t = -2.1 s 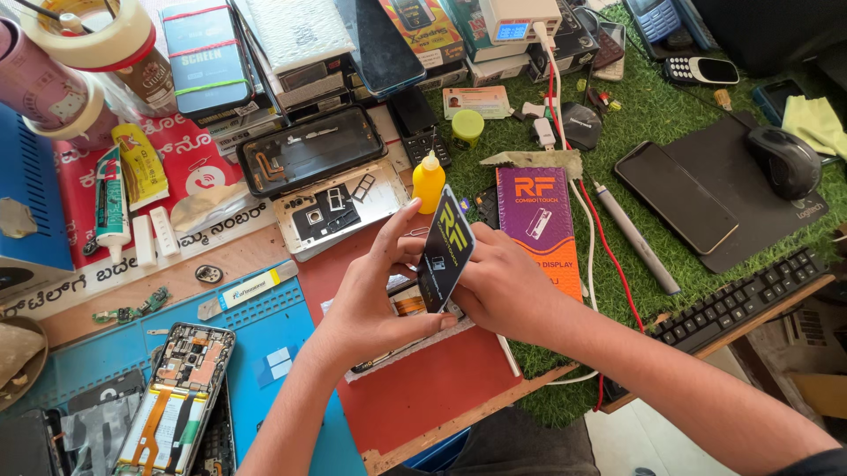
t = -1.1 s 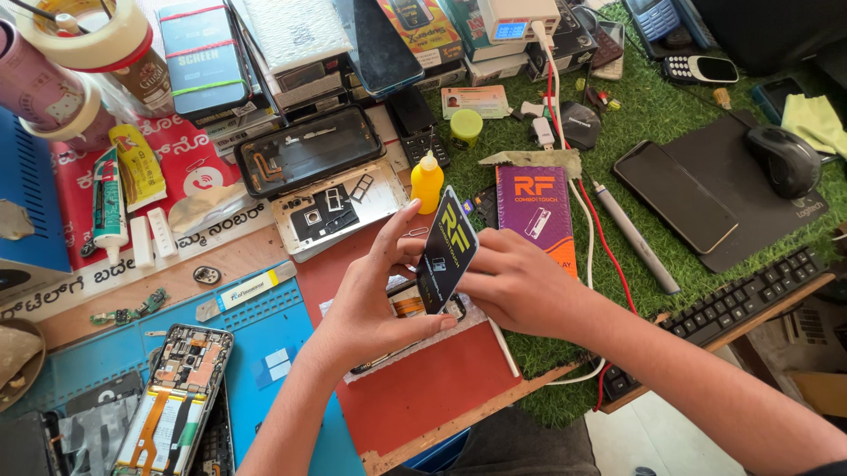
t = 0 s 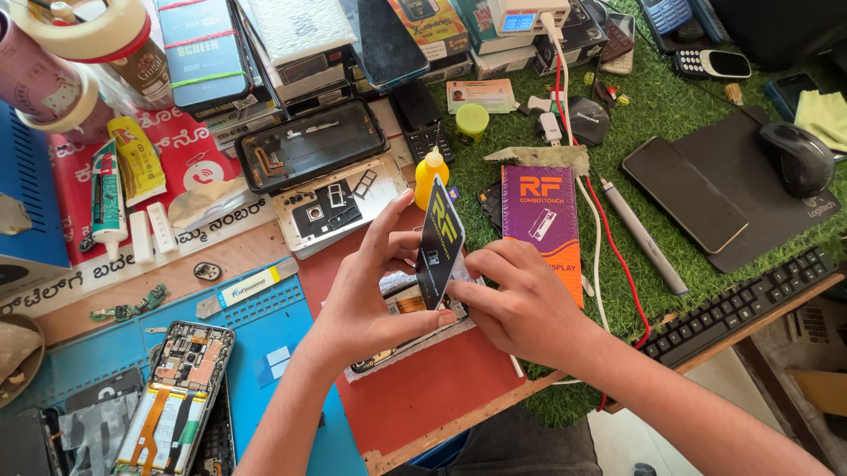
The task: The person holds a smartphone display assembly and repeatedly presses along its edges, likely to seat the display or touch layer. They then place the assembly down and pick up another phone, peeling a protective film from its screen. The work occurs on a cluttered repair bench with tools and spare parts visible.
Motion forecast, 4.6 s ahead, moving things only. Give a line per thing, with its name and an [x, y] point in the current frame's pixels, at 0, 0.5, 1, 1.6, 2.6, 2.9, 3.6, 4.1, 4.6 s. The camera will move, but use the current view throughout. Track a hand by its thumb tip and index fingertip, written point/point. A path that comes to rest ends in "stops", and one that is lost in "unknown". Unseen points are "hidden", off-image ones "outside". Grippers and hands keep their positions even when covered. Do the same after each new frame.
black phone display with yellow RF logo: [439, 243] [439, 242] [439, 243] [438, 242] [444, 245] [450, 249] [458, 256] [465, 257] [465, 256]
left hand: [452, 320]/[407, 190] [453, 319]/[406, 189] [453, 319]/[406, 189] [453, 322]/[404, 190] [455, 323]/[410, 193] [456, 327]/[416, 194] [459, 327]/[422, 198] stops
right hand: [470, 305]/[455, 289] [472, 304]/[453, 284] [470, 302]/[451, 283] [454, 327]/[447, 295] [467, 326]/[450, 301] [471, 323]/[458, 302] [465, 322]/[461, 300] stops

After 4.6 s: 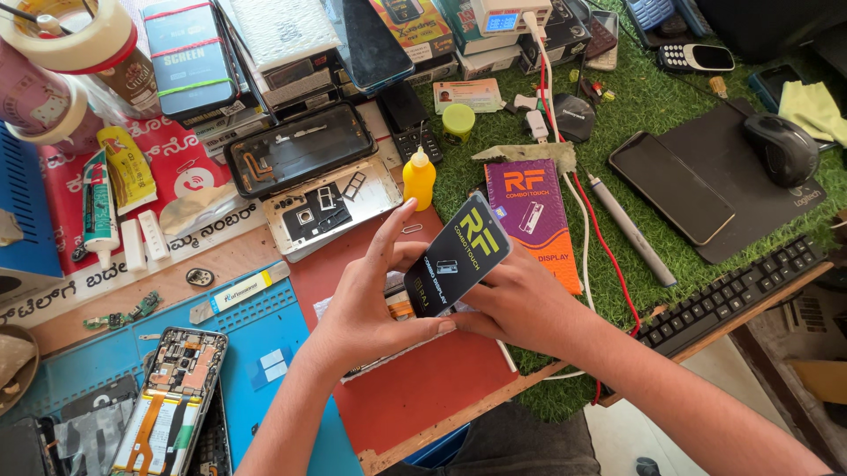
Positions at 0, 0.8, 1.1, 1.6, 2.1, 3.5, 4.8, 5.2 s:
right hand: [453, 324]/[449, 294] [452, 297]/[442, 284] [455, 300]/[446, 289] [455, 299]/[447, 291] [457, 302]/[446, 292] [471, 320]/[455, 308] [452, 295]/[446, 284] [453, 295]/[447, 282]

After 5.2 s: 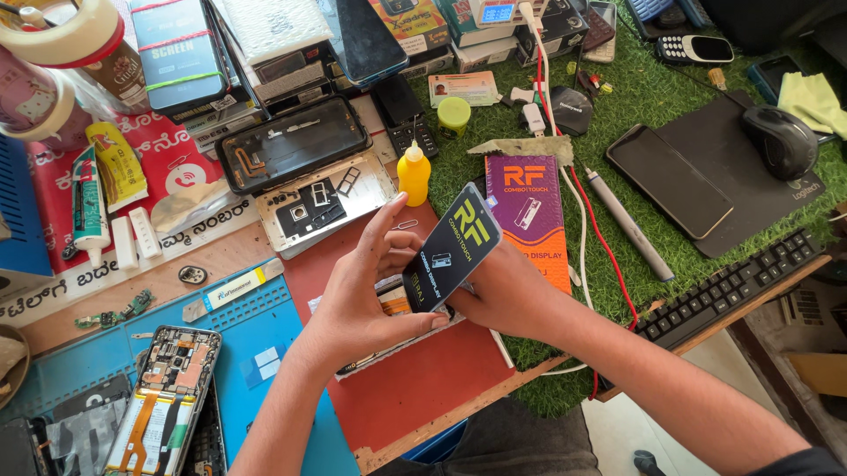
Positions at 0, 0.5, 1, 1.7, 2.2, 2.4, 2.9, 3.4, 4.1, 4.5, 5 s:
black phone display with yellow RF logo: [451, 249] [454, 248] [434, 248] [435, 245] [432, 247] [429, 246] [421, 252] [412, 253] [403, 251] [418, 252] [424, 252]
left hand: [446, 323]/[402, 194] [445, 323]/[403, 195] [444, 325]/[404, 196] [449, 321]/[407, 196] [445, 325]/[403, 196] [443, 325]/[401, 195] [439, 331]/[399, 197] [434, 327]/[417, 219] [431, 327]/[415, 223] stops
right hand: [449, 291]/[442, 278] [505, 241]/[485, 217] [447, 292]/[453, 283] [451, 292]/[442, 283] [443, 291]/[442, 275] [442, 290]/[436, 268] [442, 287]/[441, 269] [440, 284]/[437, 265] [451, 287]/[442, 270] [453, 288]/[442, 274] [455, 292]/[446, 277]

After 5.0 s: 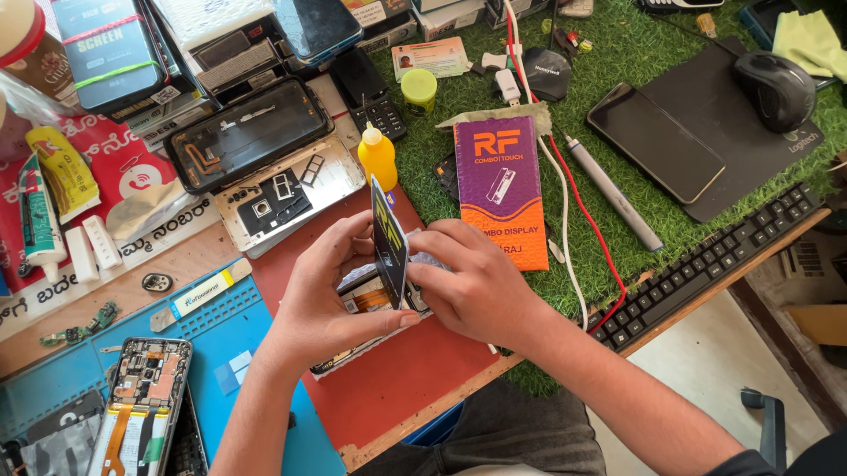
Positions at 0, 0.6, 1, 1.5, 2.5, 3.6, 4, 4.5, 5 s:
right hand: [427, 283]/[414, 268] [432, 280]/[422, 272] [437, 279]/[422, 273] stops

